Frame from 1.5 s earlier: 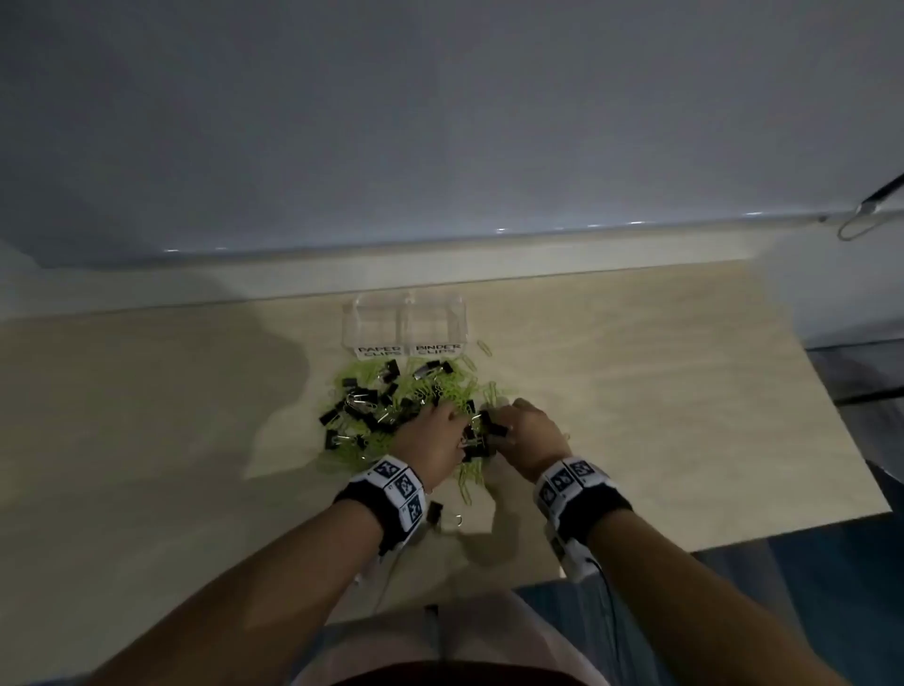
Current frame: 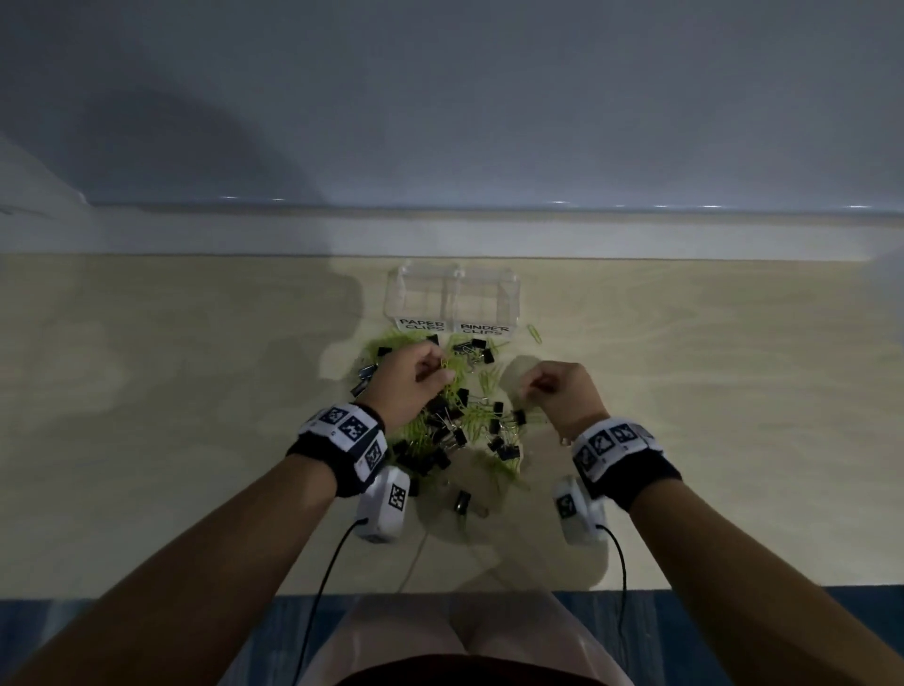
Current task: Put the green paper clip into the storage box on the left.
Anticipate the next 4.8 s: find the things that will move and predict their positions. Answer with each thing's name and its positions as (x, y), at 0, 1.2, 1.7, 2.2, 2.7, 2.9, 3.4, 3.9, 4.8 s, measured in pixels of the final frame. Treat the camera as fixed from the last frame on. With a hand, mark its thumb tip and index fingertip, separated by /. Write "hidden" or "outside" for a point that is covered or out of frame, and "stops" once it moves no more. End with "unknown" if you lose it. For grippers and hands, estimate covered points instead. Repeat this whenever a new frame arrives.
black binder clip: hidden hidden (571, 422) (632, 404) stops
black binder clip: (508, 451) (508, 451) (508, 451) (551, 437) (568, 417) (602, 405) (612, 409) stops
bunch of green paper clips: hidden hidden hidden hidden hidden hidden (504, 444) (504, 444) (507, 417)
left hand: (452, 370)/(450, 358) (503, 432)/(505, 418) (479, 413)/(484, 407) (492, 406)/(507, 397) (471, 383)/(473, 376) (483, 419)/(488, 407) (458, 418)/(463, 418) (484, 406)/(495, 375) (496, 421)/(493, 410)
right hand: (531, 394)/(522, 393) (536, 435)/(528, 428) (569, 424)/(573, 416) (543, 442)/(542, 435) (566, 425)/(567, 421) (597, 410)/(598, 408) (608, 447)/(603, 450) (554, 373)/(540, 345) (522, 431)/(513, 418)

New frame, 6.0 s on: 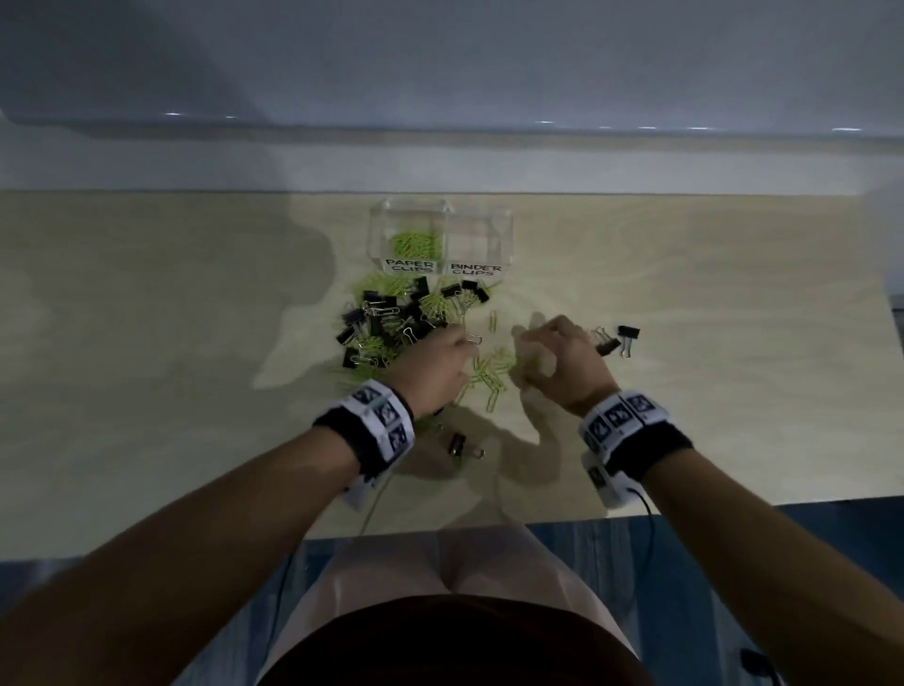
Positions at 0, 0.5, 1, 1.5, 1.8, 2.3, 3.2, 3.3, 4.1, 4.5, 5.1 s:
black binder clip: hidden (485, 336) (485, 336) (485, 336) (485, 336) (520, 317) (546, 330) stops
black binder clip: hidden hidden hidden hidden hidden hidden (516, 387) (560, 374) stops
bunch of green paper clips: (490, 373) (488, 362) (501, 343) (416, 208) (414, 245) hidden hidden hidden hidden hidden hidden
left hand: (472, 373)/(474, 345) (484, 369)/(477, 343) (464, 352)/(465, 346) (402, 213)/(407, 208) (434, 307)/(440, 296) (397, 351)/(399, 348) (418, 405)/(421, 391) (398, 390)/(401, 372) (465, 371)/(451, 352) (451, 352)/(442, 343) (409, 224)/(396, 216)
right hand: (522, 380)/(525, 357) (504, 383)/(499, 362) (515, 353)/(512, 351) (427, 219)/(426, 213) (487, 299)/(475, 301) (515, 324)/(512, 319) (494, 378)/(494, 383) (538, 367)/(537, 369) (480, 374)/(476, 366) (506, 345)/(503, 344) (462, 228)/(455, 225)

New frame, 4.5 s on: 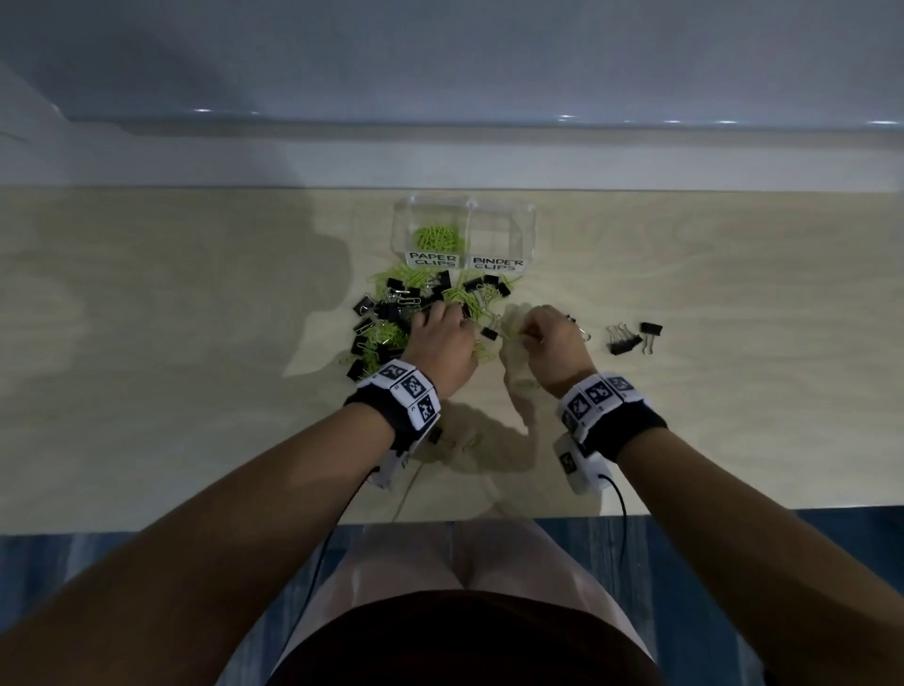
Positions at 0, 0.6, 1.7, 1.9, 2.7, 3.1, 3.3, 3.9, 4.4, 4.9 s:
left hand: (473, 346)/(464, 337) (435, 219)/(422, 211) (432, 290)/(429, 269) (418, 300)/(413, 282) (401, 323)/(398, 310) (451, 360)/(454, 348) (452, 356)/(444, 352) (400, 318)/(405, 298) (458, 354)/(456, 338) (437, 311)/(448, 289)
right hand: (528, 340)/(525, 339) (488, 223)/(481, 221) (581, 318)/(576, 313) (565, 334)/(563, 325) (581, 339)/(577, 339) (467, 381)/(469, 380) (456, 386)/(465, 368) (473, 396)/(470, 389) (589, 338)/(593, 336) (505, 308)/(482, 294)

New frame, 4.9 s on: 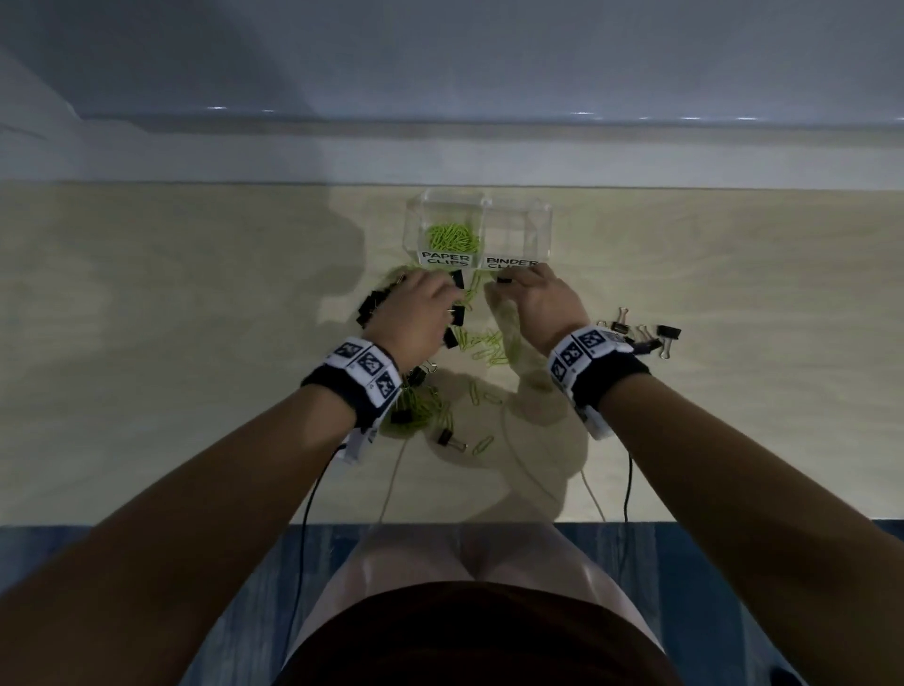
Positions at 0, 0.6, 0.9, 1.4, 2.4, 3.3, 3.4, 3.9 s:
black binder clip: (504, 280) (568, 288) stops
left hand: (449, 310)/(460, 288) (480, 355)/(471, 317) (503, 370)/(484, 330) (474, 340)/(471, 337) (439, 323)/(434, 299) (464, 326)/(447, 301) (458, 320)/(446, 307) (400, 296)/(407, 285)
right hand: (518, 307)/(494, 293) (527, 359)/(542, 313) (505, 372)/(502, 314) (526, 344)/(526, 343) (455, 291)/(442, 279) (526, 314)/(523, 304) (483, 313)/(477, 305) (524, 306)/(521, 303)

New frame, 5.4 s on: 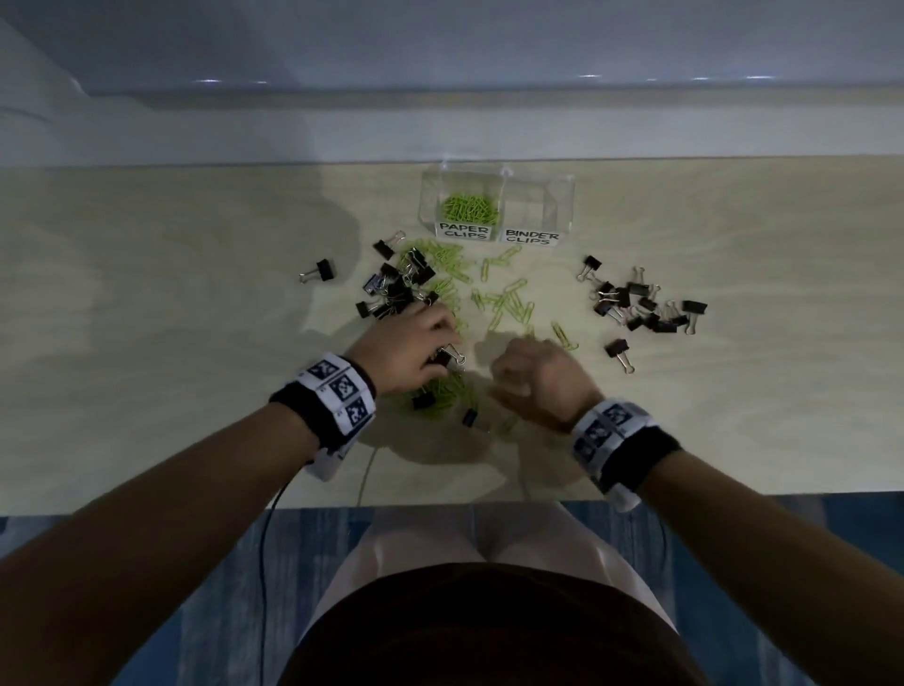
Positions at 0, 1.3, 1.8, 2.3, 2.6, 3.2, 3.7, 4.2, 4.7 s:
bunch of green paper clips: (506, 301) (506, 301) (496, 307) (487, 312) (487, 328) (482, 219) (472, 206) hidden hidden
left hand: (447, 370)/(459, 337) (415, 354)/(417, 340) (466, 355)/(461, 343) (481, 339)/(470, 278) (473, 340)/(475, 316) (468, 225)/(469, 222) (455, 238)/(461, 228) (472, 339)/(470, 305) (466, 303)/(461, 302)
right hand: (493, 383)/(501, 376) (531, 346)/(525, 325) (478, 313)/(443, 262) (517, 327)/(498, 270) (506, 333)/(494, 309) (507, 231)/(507, 228) (513, 217)/(495, 205) (488, 355)/(492, 309) (515, 320)/(512, 321)

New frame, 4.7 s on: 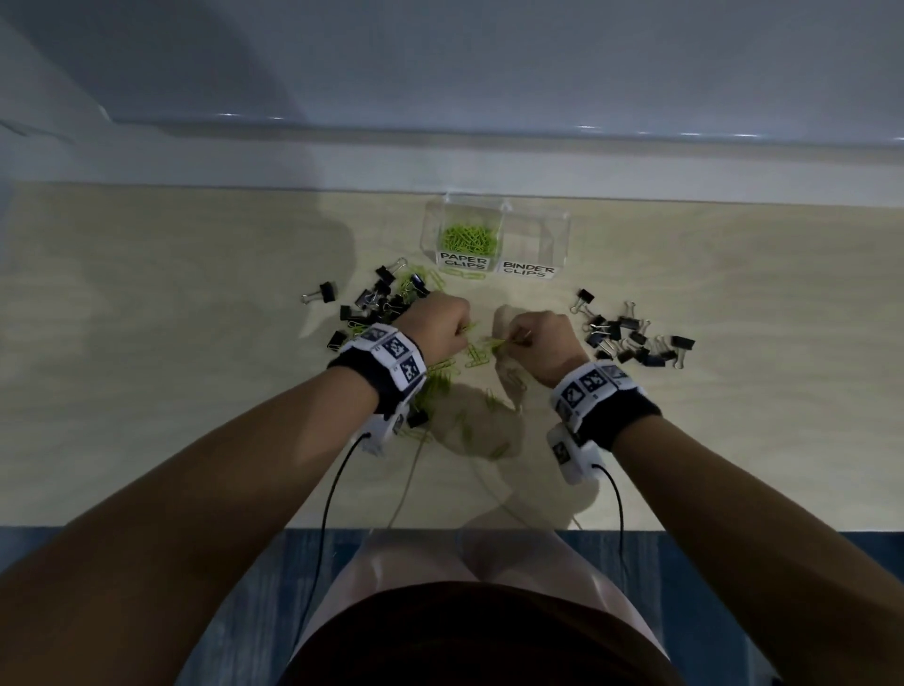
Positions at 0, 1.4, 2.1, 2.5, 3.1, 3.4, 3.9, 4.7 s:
left hand: (463, 331)/(458, 329) (423, 326)/(416, 328) (335, 321)/(343, 310) (396, 372)/(388, 359) (372, 409)/(379, 373) (367, 397)/(374, 377) (389, 381)/(401, 343) (401, 415)/(402, 395)
right hand: (510, 349)/(507, 350) (473, 316)/(477, 318) (555, 332)/(548, 323) (420, 383)/(419, 369) (541, 336)/(545, 323) (434, 367)/(415, 349) (453, 356)/(434, 351) (405, 429)/(416, 407)

